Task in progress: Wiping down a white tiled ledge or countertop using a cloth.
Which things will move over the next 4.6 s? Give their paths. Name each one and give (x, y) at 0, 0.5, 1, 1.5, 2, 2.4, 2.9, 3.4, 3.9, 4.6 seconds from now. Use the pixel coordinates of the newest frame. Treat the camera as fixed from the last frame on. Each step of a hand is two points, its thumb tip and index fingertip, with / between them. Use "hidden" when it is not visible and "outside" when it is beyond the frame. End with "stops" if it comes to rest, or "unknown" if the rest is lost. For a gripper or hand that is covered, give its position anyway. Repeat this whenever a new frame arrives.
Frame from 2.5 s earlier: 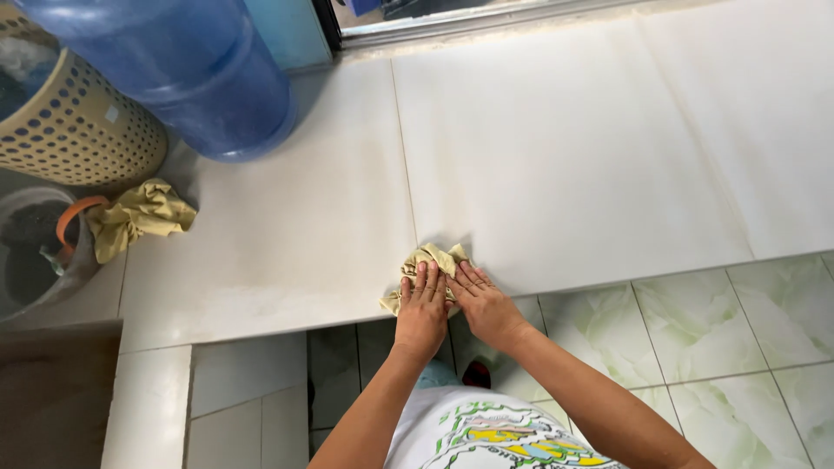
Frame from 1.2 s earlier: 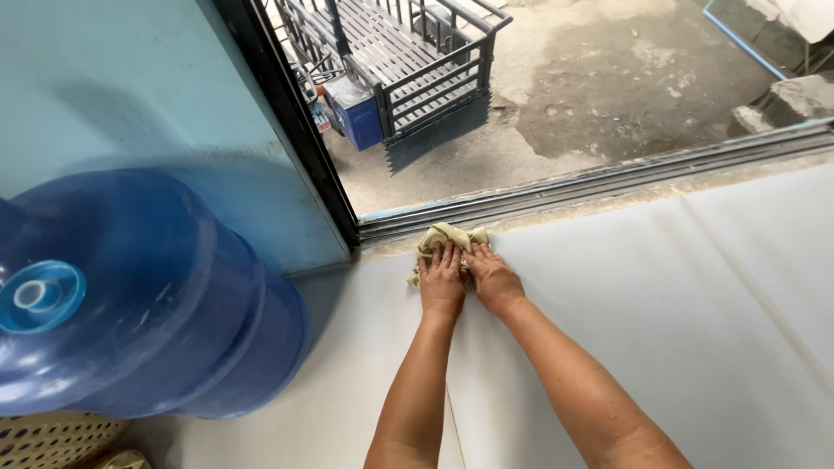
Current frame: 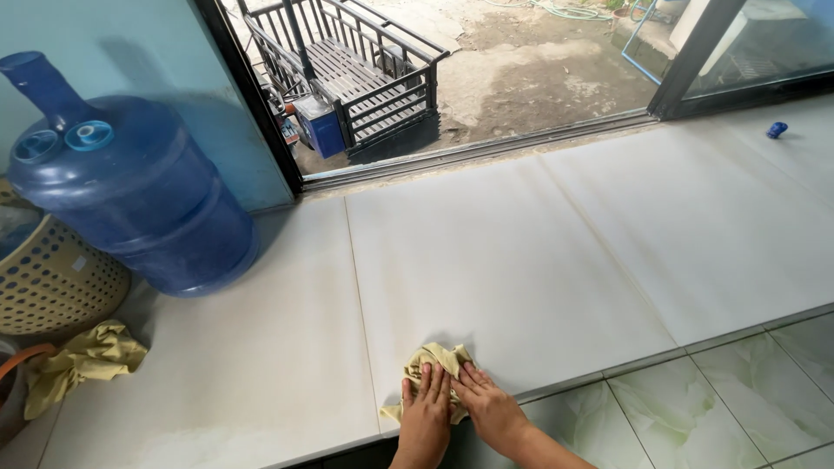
pale yellow wiping cloth: (435, 373) (407, 263) (392, 191) (394, 221) (408, 307) (432, 386) (432, 393) (407, 312) (385, 208) (402, 236)
left hand: (449, 405)/(444, 372) (419, 286)/(413, 264) (401, 206)/(398, 192) (400, 241)/(400, 224) (418, 334)/(414, 313) (436, 408)/(434, 400) (425, 362)/(411, 328) (410, 327)/(401, 297) (389, 209)/(384, 193) (401, 245)/(403, 226)
right hand: (470, 403)/(452, 376) (431, 283)/(419, 265) (411, 202)/(401, 190) (419, 238)/(407, 224) (437, 333)/(424, 315) (463, 410)/(452, 395) (441, 378)/(433, 342) (415, 339)/(412, 305) (394, 219)/(392, 200) (420, 250)/(409, 231)

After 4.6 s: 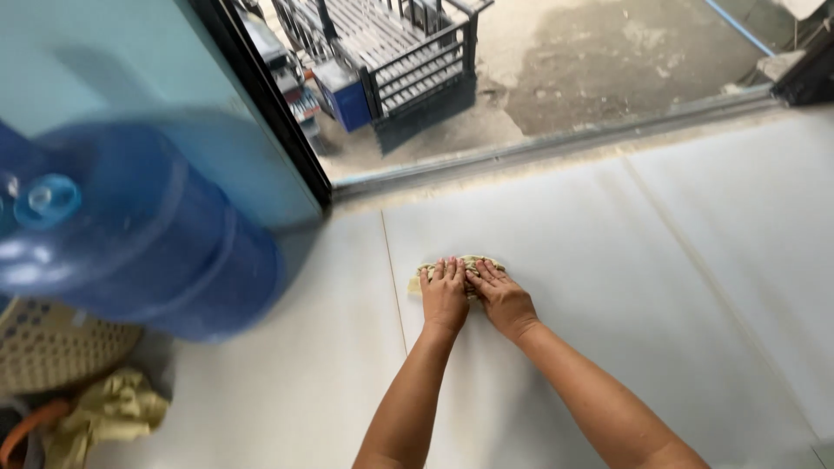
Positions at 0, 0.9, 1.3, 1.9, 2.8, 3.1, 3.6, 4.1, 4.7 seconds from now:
pale yellow wiping cloth: (459, 274) outside outside (539, 363) (511, 213) (531, 278) outside (567, 350) (531, 284)
left hand: (458, 283)/(459, 258) outside/(627, 464) (591, 441)/(564, 428) (550, 400)/(546, 369) (512, 221)/(507, 203) (536, 293)/(530, 270) outside/(597, 463) (573, 374)/(565, 345) (539, 296)/(528, 272)
right hand: (483, 292)/(469, 270) outside outside (561, 384)/(554, 344) (535, 223)/(529, 203) (565, 292)/(555, 267) outside/(631, 453) (592, 371)/(577, 336) (559, 301)/(548, 275)

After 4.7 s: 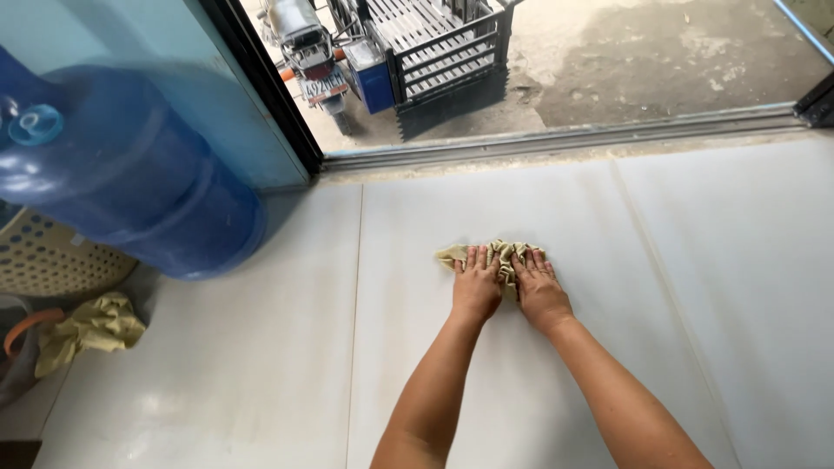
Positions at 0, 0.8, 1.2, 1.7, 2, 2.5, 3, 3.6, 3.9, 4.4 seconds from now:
pale yellow wiping cloth: (496, 259) outside (598, 408) (573, 265) (567, 242) (629, 396) (643, 427) (567, 250) (556, 176) (566, 228)
left hand: (501, 271)/(496, 248) outside/(613, 450) (600, 444)/(594, 409) (571, 284)/(573, 262) (564, 268)/(564, 249) (629, 430)/(619, 398) (666, 464)/(651, 420) (569, 271)/(569, 248) (562, 189)/(563, 171) (570, 247)/(571, 224)
right hand: (521, 279)/(514, 253) outside/(680, 463) (607, 437)/(607, 396) (579, 283)/(579, 253) (575, 263)/(575, 237) (675, 429)/(653, 405) (703, 464)/(684, 431) (600, 268)/(585, 248) (588, 191)/(574, 174) (605, 248)/(587, 230)

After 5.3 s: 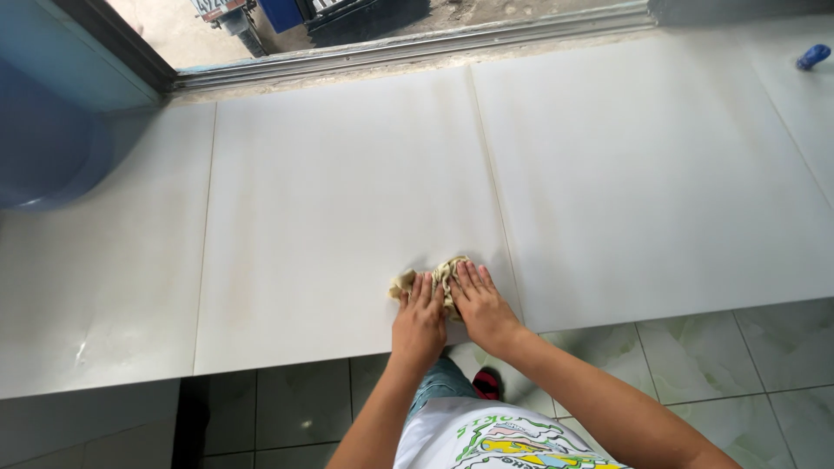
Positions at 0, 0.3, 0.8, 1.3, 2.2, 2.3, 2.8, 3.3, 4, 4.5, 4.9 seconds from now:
pale yellow wiping cloth: (438, 284) (410, 194) (400, 95) (396, 169) (365, 331) (356, 332) (337, 217) (338, 124) (331, 207) (323, 331) (320, 312)
left hand: (441, 308)/(440, 284) (418, 211)/(416, 192) (405, 107)/(404, 89) (397, 193)/(401, 170) (368, 364)/(362, 325) (372, 365)/(356, 327) (335, 240)/(334, 212) (339, 136)/(338, 116) (330, 227)/(333, 206) (323, 355)/(325, 328) (316, 337)/(319, 304)
right hand: (466, 305)/(453, 277) (439, 213)/(430, 189) (417, 110)/(413, 89) (429, 189)/(414, 169) (403, 356)/(388, 327) (396, 361)/(382, 332) (359, 238)/(345, 210) (352, 140)/(348, 119) (370, 232)/(345, 214) (361, 361)/(335, 341) (357, 342)/(333, 320)

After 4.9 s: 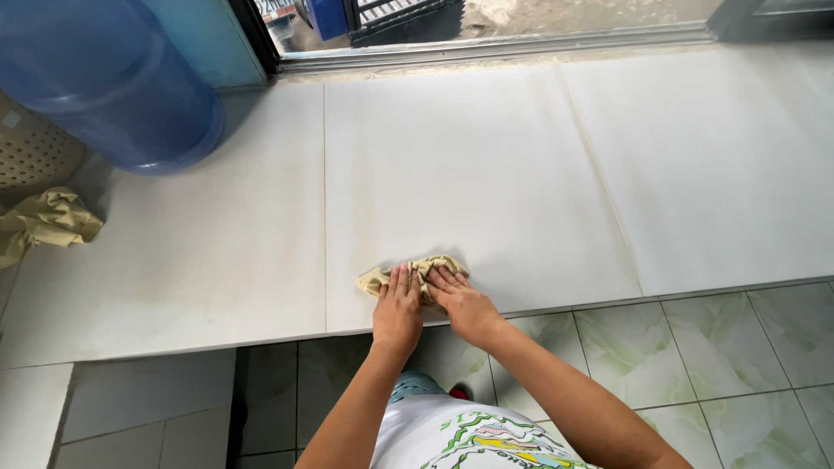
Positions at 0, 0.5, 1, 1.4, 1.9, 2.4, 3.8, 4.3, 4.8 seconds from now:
pale yellow wiping cloth: (414, 278) (374, 181) (368, 101) (366, 111) (359, 188) (364, 298) (332, 146) (324, 100) (334, 146)
left hand: (410, 301)/(412, 271) (365, 199)/(368, 175) (363, 111)/(366, 94) (361, 124)/(368, 107) (354, 210)/(362, 186) (353, 330)/(362, 301) (327, 156)/(328, 135) (321, 105)/(322, 88) (326, 164)/(330, 141)
right hand: (452, 305)/(428, 285) (399, 201)/(380, 185) (384, 121)/(372, 104) (392, 134)/(377, 115) (394, 215)/(375, 195) (398, 330)/(379, 309) (341, 166)/(335, 143) (335, 116)/(331, 96) (322, 173)/(331, 145)

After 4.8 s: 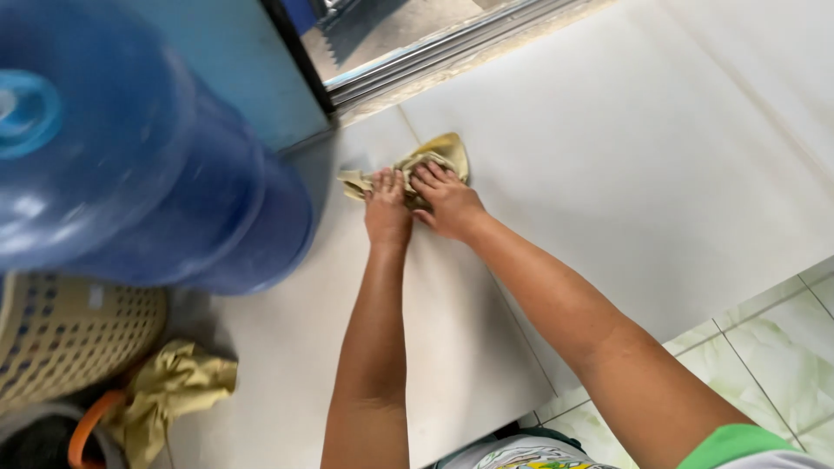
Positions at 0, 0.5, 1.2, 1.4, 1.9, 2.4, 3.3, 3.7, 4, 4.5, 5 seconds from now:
pale yellow wiping cloth: (410, 176) (481, 363) (475, 384) (435, 325) (381, 199) (382, 188) (456, 441) outside (391, 409) (364, 295) (388, 361)
left hand: (404, 200)/(396, 171) (460, 402)/(466, 367) (466, 424)/(468, 386) (417, 352)/(418, 317) (372, 219)/(362, 191) (365, 211)/(369, 188) outside/(438, 435) outside/(398, 457) (392, 426)/(366, 400) (352, 305)/(339, 278) (376, 392)/(365, 362)
right hand: (417, 215)/(413, 177) (517, 398)/(496, 384) (503, 414)/(483, 391) (457, 351)/(435, 328) (392, 220)/(373, 199) (395, 212)/(380, 192) outside/(472, 461) outside (428, 449)/(407, 424) (385, 319)/(374, 294) (420, 391)/(402, 374)

